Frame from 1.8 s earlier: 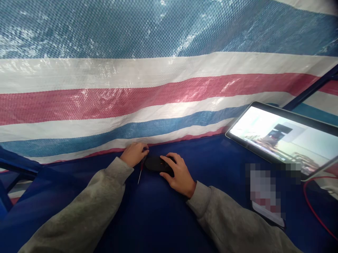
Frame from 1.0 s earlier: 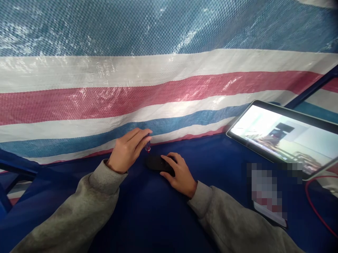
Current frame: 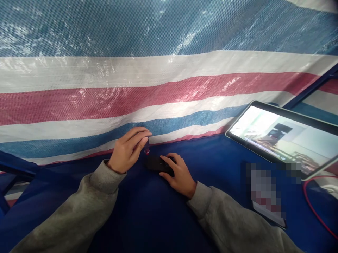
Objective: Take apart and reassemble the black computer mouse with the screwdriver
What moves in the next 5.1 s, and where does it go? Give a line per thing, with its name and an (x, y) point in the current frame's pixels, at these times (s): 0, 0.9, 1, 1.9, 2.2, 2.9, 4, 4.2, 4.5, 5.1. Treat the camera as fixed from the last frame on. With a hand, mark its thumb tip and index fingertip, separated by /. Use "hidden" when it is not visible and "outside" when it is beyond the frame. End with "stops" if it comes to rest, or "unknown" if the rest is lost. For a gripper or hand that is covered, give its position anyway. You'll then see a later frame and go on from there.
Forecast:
left hand: (148, 140)/(153, 135) (143, 133)/(151, 140) (143, 134)/(150, 141) (144, 137)/(149, 140) (141, 134)/(150, 140) (139, 133)/(146, 142) (139, 135)/(150, 142) (145, 141)/(147, 142) (139, 135)/(148, 141) (143, 138)/(145, 141)

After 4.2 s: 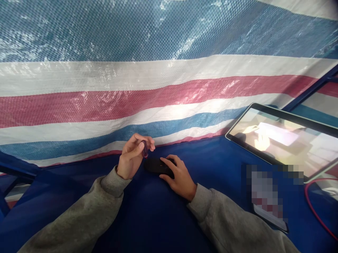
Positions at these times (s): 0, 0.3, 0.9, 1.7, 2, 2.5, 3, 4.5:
left hand: (145, 144)/(147, 144) (139, 138)/(148, 143) (143, 140)/(146, 144) (139, 136)/(147, 141) (144, 142)/(143, 142) stops

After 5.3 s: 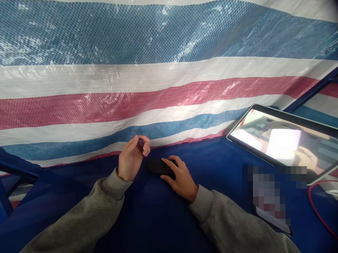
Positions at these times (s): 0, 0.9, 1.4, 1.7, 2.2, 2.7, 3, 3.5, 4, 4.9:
small screwdriver: (142, 146) (141, 146) (142, 146) (146, 152) (145, 151) (144, 150) (146, 152) (144, 149) stops
left hand: (139, 136)/(148, 142) (139, 136)/(146, 142) (141, 138)/(145, 142) (147, 142)/(146, 143) (147, 142)/(145, 144) (144, 139)/(145, 141) (147, 142)/(146, 143) (146, 141)/(145, 143) (142, 139)/(145, 142) (145, 139)/(147, 142)

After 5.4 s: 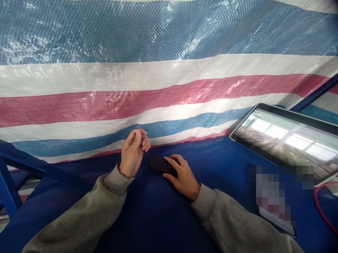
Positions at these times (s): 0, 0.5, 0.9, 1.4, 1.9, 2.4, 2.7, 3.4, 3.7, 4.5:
small screwdriver: (142, 144) (148, 144) (151, 146) hidden (149, 148) (144, 144) (139, 155) (144, 169) (145, 172) hidden
left hand: (140, 132)/(146, 136) (144, 135)/(152, 141) (145, 137)/(154, 143) (152, 140)/(150, 142) (149, 139)/(151, 138) (139, 132)/(149, 134) (139, 135)/(143, 138) (147, 160)/(150, 150) (147, 155)/(151, 151) (159, 176)/(161, 160)

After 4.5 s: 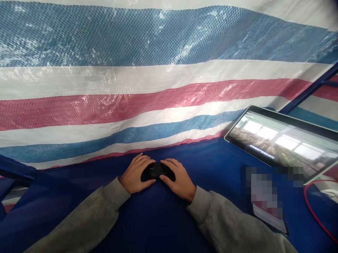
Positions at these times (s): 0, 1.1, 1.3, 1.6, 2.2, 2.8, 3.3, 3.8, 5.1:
black computer mouse body: (158, 172) (158, 173) (158, 173) (158, 173) (159, 177) (156, 181) stops
black mouse top cover: (157, 169) (158, 170) (158, 170) (158, 169) (159, 164) (158, 161) (159, 162) (159, 162) (159, 157)
green and brown circuit board: hidden hidden hidden hidden (160, 177) (160, 177) (160, 177) (160, 178) (157, 168)
left hand: (155, 180)/(156, 164) (156, 183)/(158, 163) (156, 182)/(158, 163) (156, 182)/(158, 162) (152, 168)/(155, 157) (147, 161)/(150, 153) (147, 162)/(150, 158) (146, 160)/(149, 156) (154, 172)/(156, 162)
right hand: (162, 175)/(160, 162) (162, 179)/(159, 164) (162, 179)/(159, 163) (162, 178)/(160, 163) (167, 167)/(164, 156) (171, 163)/(167, 153) (165, 174)/(164, 167) (166, 177)/(166, 175) (165, 172)/(161, 162)

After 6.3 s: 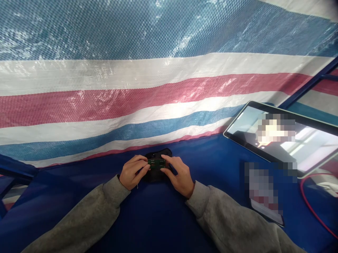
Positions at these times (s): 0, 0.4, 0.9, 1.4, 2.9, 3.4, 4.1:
left hand: (148, 165)/(151, 166) (152, 168)/(153, 157) (153, 170)/(153, 158) (153, 170)/(153, 158) (147, 166)/(152, 163) (153, 171)/(155, 159) (150, 166)/(153, 161)
right hand: (164, 167)/(161, 156) (164, 167)/(162, 155) (164, 169)/(160, 161) (163, 170)/(161, 161) (160, 173)/(158, 160) (163, 170)/(160, 159) (167, 169)/(165, 163)

